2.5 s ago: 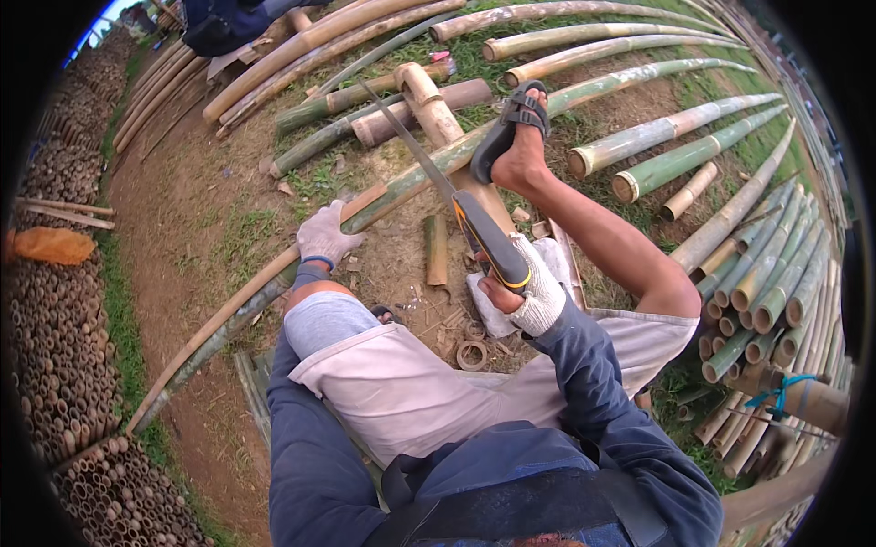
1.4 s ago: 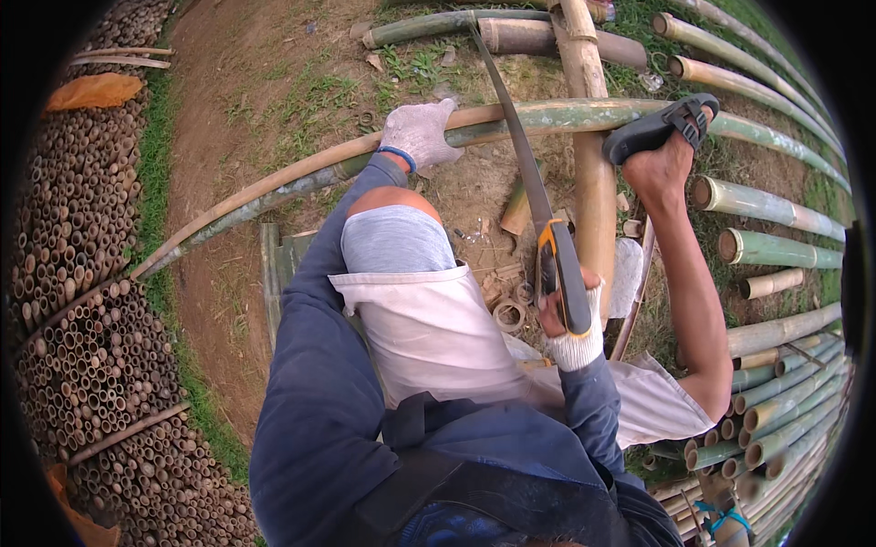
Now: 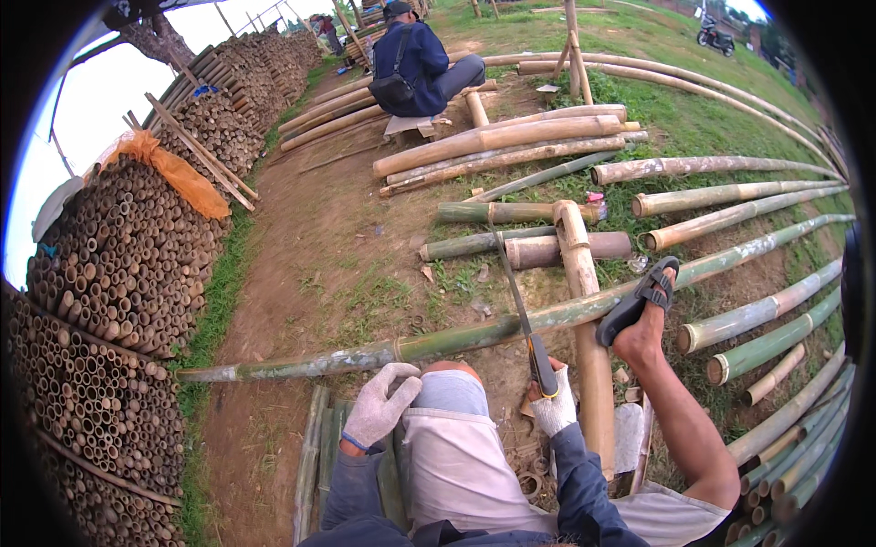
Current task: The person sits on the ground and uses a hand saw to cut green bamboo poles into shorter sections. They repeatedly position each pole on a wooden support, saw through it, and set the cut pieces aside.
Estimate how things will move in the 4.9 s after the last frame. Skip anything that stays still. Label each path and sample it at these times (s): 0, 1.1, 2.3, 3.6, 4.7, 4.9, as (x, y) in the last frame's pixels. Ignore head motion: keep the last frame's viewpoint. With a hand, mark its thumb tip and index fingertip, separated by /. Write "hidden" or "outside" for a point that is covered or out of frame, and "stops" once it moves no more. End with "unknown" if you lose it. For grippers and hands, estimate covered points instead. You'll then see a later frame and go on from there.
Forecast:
hand saw with yellow and black handle: (528, 328) (525, 324) (527, 334) (526, 325) (543, 397) (524, 316)
long green bamboo pole with white patches: (568, 315) (585, 307) (615, 298) (586, 308) stops
left hand: (418, 381)/(417, 376) (502, 351)/(495, 313) (497, 347)/(491, 314) (500, 345)/(497, 315) stops
right hand: (531, 388)/(543, 359) (526, 381)/(543, 353) (526, 392)/(539, 364) (535, 377)/(546, 349) (551, 467)/(566, 442) (528, 369)/(540, 340)

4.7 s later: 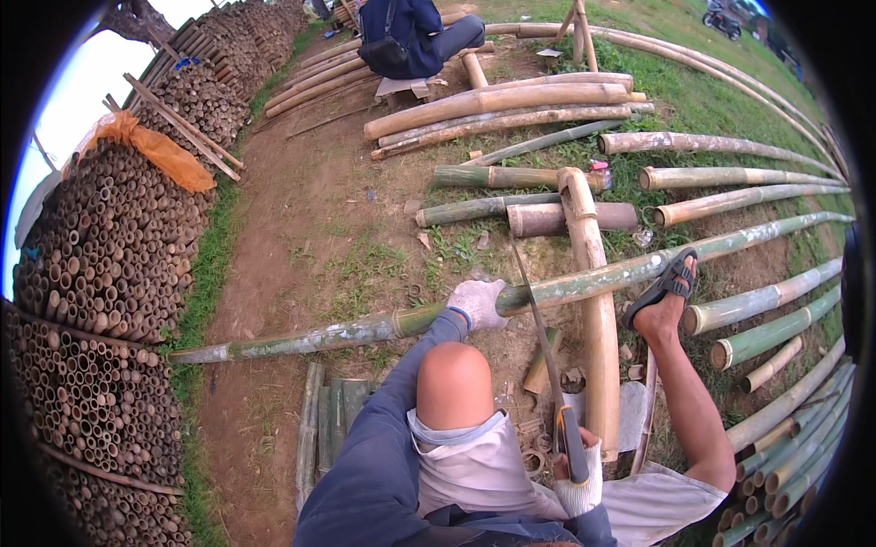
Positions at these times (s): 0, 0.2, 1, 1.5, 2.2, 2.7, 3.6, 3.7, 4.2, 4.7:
hand saw with yellow and black handle: (552, 376) (531, 290) (539, 342) (534, 303) (533, 303) (543, 345) (539, 341) (553, 413) (526, 324) (527, 315)
long green bamboo pole with white patches: (589, 283) (591, 282) (600, 280) (599, 279) (599, 280) (598, 281) (601, 280) (603, 278) (614, 274) (630, 266)
left hand: (504, 321)/(500, 291) (503, 322)/(500, 289) (503, 320)/(499, 292) (519, 313)/(511, 287) (517, 308)/(512, 288) (520, 312)/(512, 290) (518, 308)/(513, 287) (517, 311)/(511, 289) (508, 322)/(505, 290) (509, 315)/(502, 294)
right hand: (560, 450)/(574, 424) (535, 345)/(548, 315) (544, 415)/(559, 383) (538, 365)/(551, 335) (534, 363)/(547, 335) (552, 411)/(565, 381) (544, 415)/(560, 387) (556, 482)/(571, 453) (524, 380)/(539, 350) (522, 369)/(539, 340)

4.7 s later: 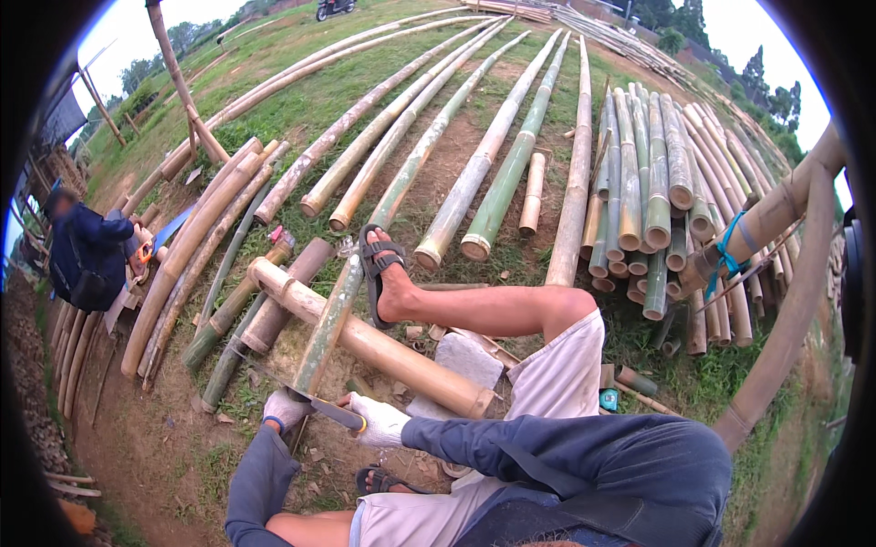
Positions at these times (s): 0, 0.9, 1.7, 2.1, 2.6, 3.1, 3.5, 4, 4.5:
hand saw with yellow and black handle: (312, 401) (356, 414) (413, 437) (322, 398) (309, 391) (372, 418) (389, 430) (325, 399) (327, 397)
long green bamboo pole with white patches: (349, 280) (325, 323) (325, 321) (327, 321) (325, 322) (321, 327) (324, 322) stops
right hand: (353, 433)/(340, 404) (422, 445)/(402, 420) (482, 469)/(457, 441) (368, 431)/(353, 404) (352, 419)/(339, 394) (429, 450)/(406, 423) (453, 461)/(430, 434) (372, 430)/(356, 404) (367, 419)/(354, 397)

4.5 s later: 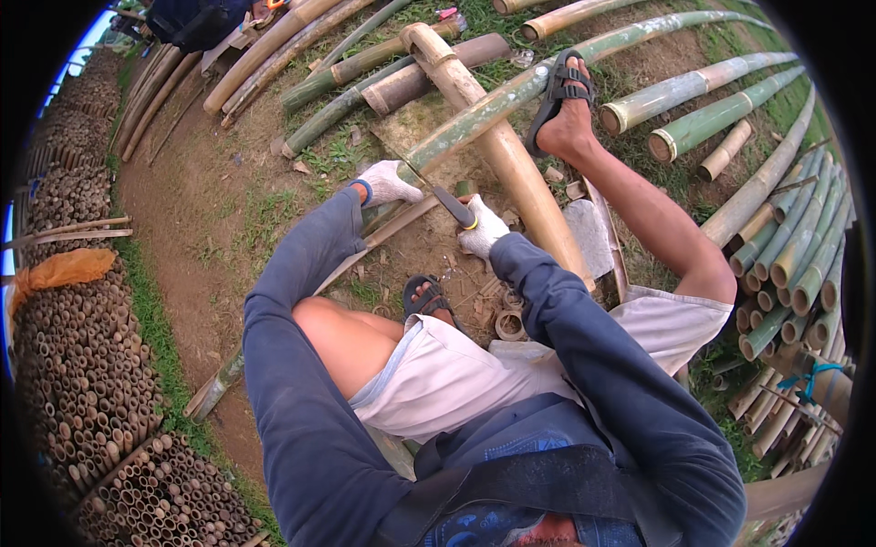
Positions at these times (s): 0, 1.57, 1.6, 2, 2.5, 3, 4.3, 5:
hand saw with yellow and black handle: (431, 187) (439, 236) stops
long green bamboo pole with white patches: (493, 109) (484, 172) (484, 172) (484, 172) (484, 172) (484, 172) (558, 65) (604, 35)
shorter green bamboo section with white patches: hidden (306, 327) (307, 328) (345, 317) (366, 418) (357, 471) hidden hidden
left hand: (418, 196)/(412, 179) (268, 366)/(273, 355) (265, 369)/(270, 351) (303, 349)/(307, 334) (338, 461)/(340, 449) (380, 512)/(379, 500) (428, 188)/(401, 145) (373, 211)/(367, 178)
right hand: (460, 231)/(460, 202) (548, 133)/(543, 120) (555, 125)/(550, 113) (574, 83)/(564, 86) (391, 116)/(405, 120) (296, 307)/(291, 288) (518, 200)/(541, 178) (514, 202)/(539, 182)

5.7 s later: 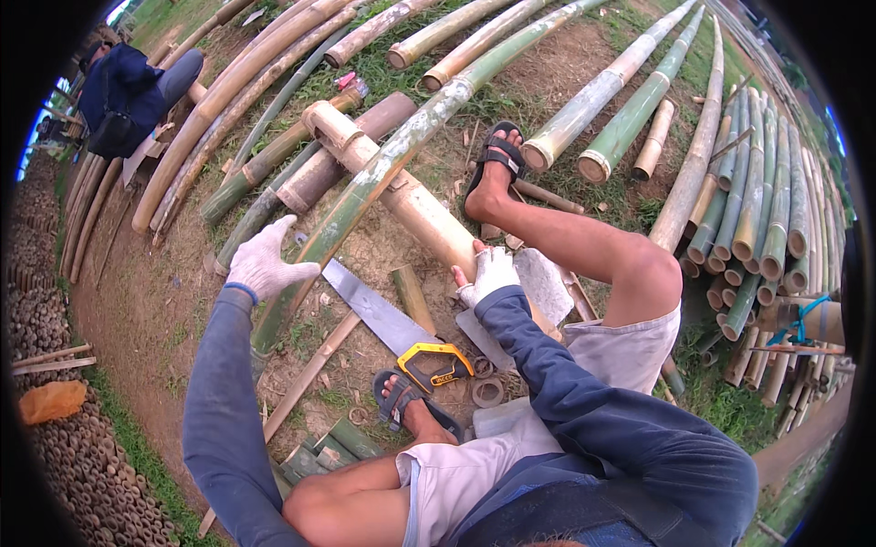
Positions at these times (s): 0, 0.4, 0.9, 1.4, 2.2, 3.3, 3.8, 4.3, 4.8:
long thin tan bamboo measuring strip: (287, 403) (287, 403) (287, 403) (287, 403) (226, 463) (240, 461) (280, 456) (274, 378) (231, 375)
long green bamboo pole with white patches: (418, 130) (424, 136) (370, 172) (322, 264) (328, 240) stops
left hand: (314, 268)/(288, 215) (344, 273)/(330, 245) (244, 416)/(221, 391) (271, 355)/(243, 335) (285, 395)/(279, 393) (300, 396)/(297, 387) (364, 387)/(358, 372) (298, 360)/(280, 334) (258, 362)/(244, 343)
right hand: (457, 270)/(480, 241) (460, 270)/(484, 239) (461, 271)/(485, 240) (463, 225)/(486, 192) (466, 261)/(485, 233) (408, 348)/(396, 327) (408, 342)/(385, 328) (470, 164)/(426, 151) (387, 180)/(342, 175)

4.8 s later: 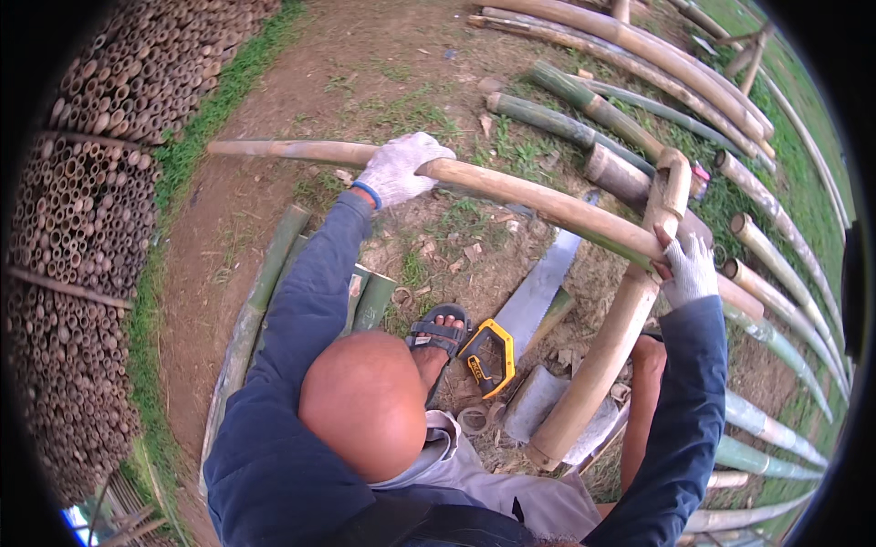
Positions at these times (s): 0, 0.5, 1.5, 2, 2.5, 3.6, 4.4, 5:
hand saw with yellow and black handle: (527, 308) (527, 308) (527, 308) (527, 308) (521, 296) (589, 529) (631, 315) (646, 321)
long thin tan bamboo measuring strip: (472, 178) (516, 198) (453, 198) (461, 200) (423, 193) (419, 185) stops
long green bamboo pole with white patches: (630, 253) (630, 253) (677, 291) (687, 311) (666, 302) (675, 309) (688, 315) (690, 327)
left hand: (435, 179)/(449, 157) (461, 200)/(479, 159) (416, 217)/(435, 188) (443, 228)/(460, 182) (592, 281)/(607, 237) (589, 281)/(602, 243) (584, 275)/(593, 233) (612, 277)/(607, 241)
right hand: (658, 266)/(656, 223) (626, 267)/(645, 232) (608, 260)/(618, 241) (601, 267)/(619, 249) (451, 365)/(464, 349) outside (593, 382)/(617, 367) (617, 384)/(638, 375)

